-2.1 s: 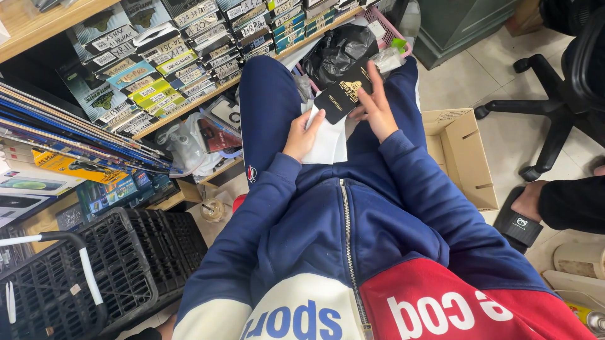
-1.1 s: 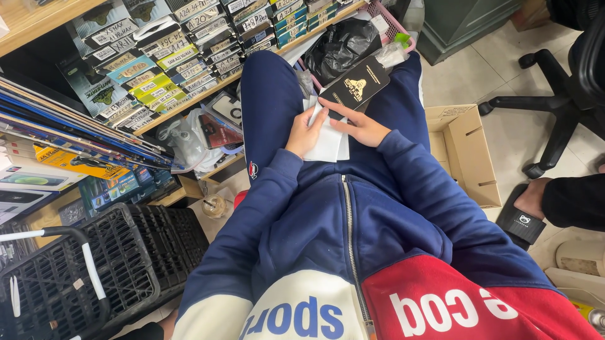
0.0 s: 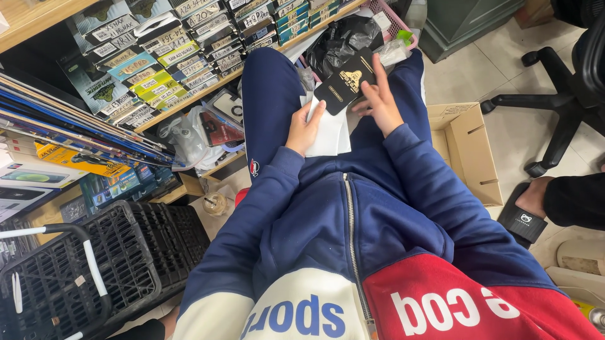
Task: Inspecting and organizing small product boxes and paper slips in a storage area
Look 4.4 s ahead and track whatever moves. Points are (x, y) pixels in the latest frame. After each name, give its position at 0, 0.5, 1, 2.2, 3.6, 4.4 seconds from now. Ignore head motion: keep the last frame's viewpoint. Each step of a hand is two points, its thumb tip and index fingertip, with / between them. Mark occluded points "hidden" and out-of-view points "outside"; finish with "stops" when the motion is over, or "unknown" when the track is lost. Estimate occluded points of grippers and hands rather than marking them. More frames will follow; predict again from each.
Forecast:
black screen protector with gold logo: (349, 81) (341, 72) (349, 79) (356, 87) (348, 78) (362, 80)
white paper sleeve: (317, 113) (310, 109) (315, 111) (324, 119) (319, 117) (331, 135)
right hand: (365, 83)/(376, 57) (347, 98)/(334, 96) (340, 110)/(327, 95) (362, 83)/(373, 56) (378, 74)/(397, 55) (371, 79)/(367, 85)

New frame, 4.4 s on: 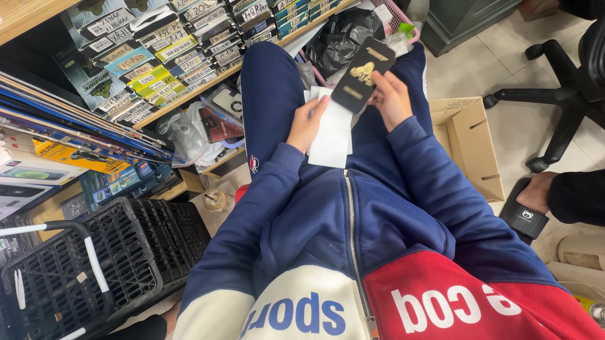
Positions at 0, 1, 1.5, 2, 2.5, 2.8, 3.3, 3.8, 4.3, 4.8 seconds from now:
white paper sleeve: (331, 130) (334, 130) (335, 126) (335, 127) (339, 120) (334, 116) (351, 103) (478, 131) (464, 167) hidden
stack of white paper sleeves: (329, 127) (330, 129) (344, 147) (346, 148) (344, 147) (343, 146) (327, 133) (335, 128) stops
left hand: (327, 99)/(332, 102) (335, 100)/(337, 100) (335, 101)/(340, 106) (333, 104)/(341, 108) (333, 104)/(341, 106) (334, 101)/(337, 100) (318, 94)/(334, 101) (341, 113)/(345, 111) stops
right hand: (372, 73)/(368, 80) (369, 73)/(363, 76) (365, 77)/(359, 83) (367, 80)/(378, 54) (368, 79)/(374, 58) (355, 89)/(354, 78) (374, 78)/(376, 67) (505, 131)/(508, 131) (487, 172)/(489, 172) (441, 173)/(441, 173)

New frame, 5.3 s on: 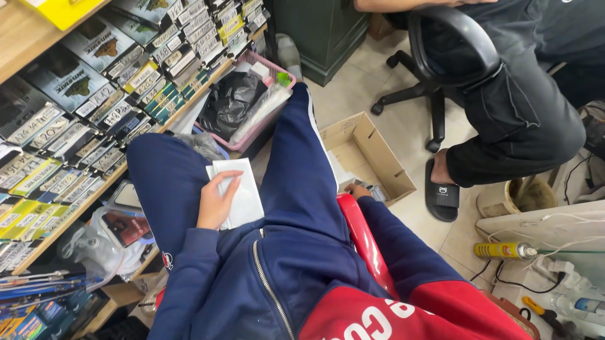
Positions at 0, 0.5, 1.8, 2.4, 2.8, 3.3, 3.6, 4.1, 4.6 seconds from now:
black screen protector with gold logo: hidden hidden hidden hidden hidden (241, 132) (260, 117) (241, 143) (231, 144)
white paper sleeve: hidden hidden (233, 188) (243, 178) (237, 185) (226, 181) (228, 177) (223, 182) (208, 168)
stack of white paper sleeves: (238, 194) (239, 192) (227, 195) (225, 199) (222, 202) (234, 209) (238, 207) (236, 206) (231, 198)
left hand: (238, 177)/(242, 172) (239, 177)/(244, 171) (226, 179)/(223, 166) (228, 171)/(231, 167) (235, 177)/(235, 174) (226, 173)/(229, 176) (225, 171)/(228, 169) (226, 171)/(230, 168) (219, 172)/(224, 170)
right hand: (344, 195)/(345, 189) (339, 192)/(336, 190) (234, 153)/(235, 149) (251, 134)/(249, 146) (241, 155)/(242, 156) (244, 141)/(245, 144) (274, 113)/(272, 118) (251, 133)/(253, 122) (225, 169)/(211, 165)

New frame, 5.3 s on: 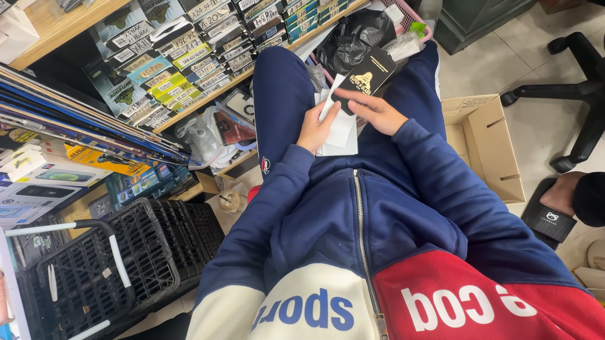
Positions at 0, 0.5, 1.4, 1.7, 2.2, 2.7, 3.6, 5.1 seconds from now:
black screen protector with gold logo: (365, 80) (357, 78) (353, 76) (346, 70) (359, 80) (359, 79) (360, 81) (349, 73)
white paper sleeve: (331, 97) (328, 97) (331, 107) (318, 93) (335, 110) (329, 99) (334, 109) (321, 94)
left hand: (341, 104)/(344, 105) (334, 102)/(340, 101) (336, 97)/(339, 103) (331, 96)/(336, 99) (335, 103)/(342, 102) (339, 102)/(342, 105) (337, 104)/(343, 103) (328, 98)/(335, 98)
right hand: (349, 103)/(338, 92) (347, 111)/(333, 97) (377, 75)/(383, 49) (346, 107)/(334, 99) (374, 76)/(387, 46) (355, 91)/(346, 77) (374, 76)/(388, 47) (354, 98)/(345, 80)

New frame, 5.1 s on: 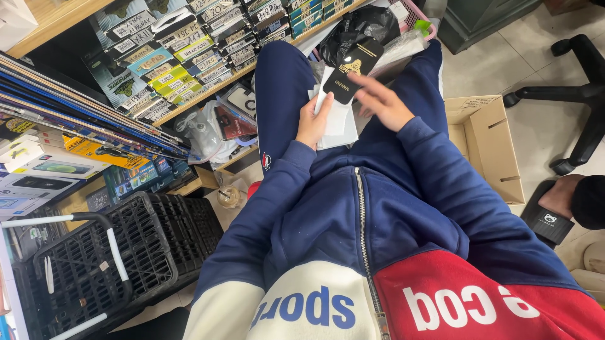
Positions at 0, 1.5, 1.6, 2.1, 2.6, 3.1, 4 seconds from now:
black screen protector with gold logo: (354, 70) (365, 79) (365, 78) (363, 81) (363, 79) (362, 75) (353, 68)
white paper sleeve: (324, 90) (334, 98) (333, 94) (335, 100) (334, 98) (330, 95) (322, 90)
left hand: (331, 95)/(338, 95) (340, 100)/(346, 99) (340, 102)/(343, 109) (341, 102)/(347, 99) (340, 100)/(346, 98) (337, 98)/(344, 100) (336, 92)/(339, 95)
right hand: (358, 95)/(349, 76) (364, 85)/(368, 56) (352, 107)/(342, 85) (374, 76)/(388, 47) (376, 74)/(385, 47) (359, 94)/(346, 86) (355, 100)/(344, 98)

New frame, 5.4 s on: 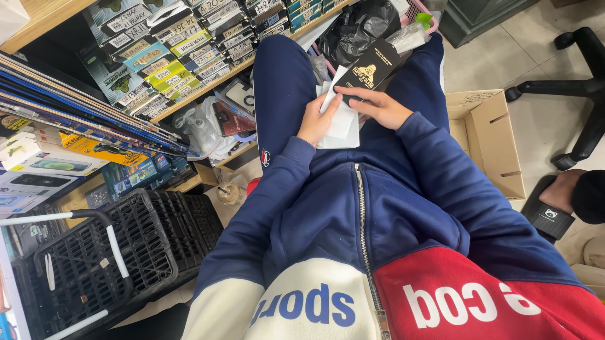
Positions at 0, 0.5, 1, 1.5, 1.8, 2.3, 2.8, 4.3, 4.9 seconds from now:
black screen protector with gold logo: (366, 73) (362, 71) (364, 71) (370, 76) (366, 84) (392, 58) (391, 58) hidden hidden
white paper sleeve: (333, 90) (330, 90) (337, 105) (346, 116) (344, 126) (346, 123) (346, 123) (340, 123) (463, 66)
stack of white paper sleeves: (340, 128) (339, 126) (341, 133) (341, 140) (336, 126) (334, 120) (334, 120) (341, 108) (344, 117)
left hand: (345, 95)/(347, 94) (337, 94)/(344, 95) (339, 95)/(345, 93) (349, 101)/(355, 97) (342, 94)/(355, 98) (347, 100)/(352, 104) (347, 98)/(352, 107) (344, 95)/(349, 100) (339, 94)/(354, 101)
right hand: (347, 102)/(338, 88) (356, 95)/(349, 71) (389, 62)/(411, 37) (382, 69)/(378, 64) (376, 74)/(371, 65) (408, 54)/(405, 47) (409, 53)/(405, 44) (353, 100)/(353, 96) (502, 62)/(506, 59)

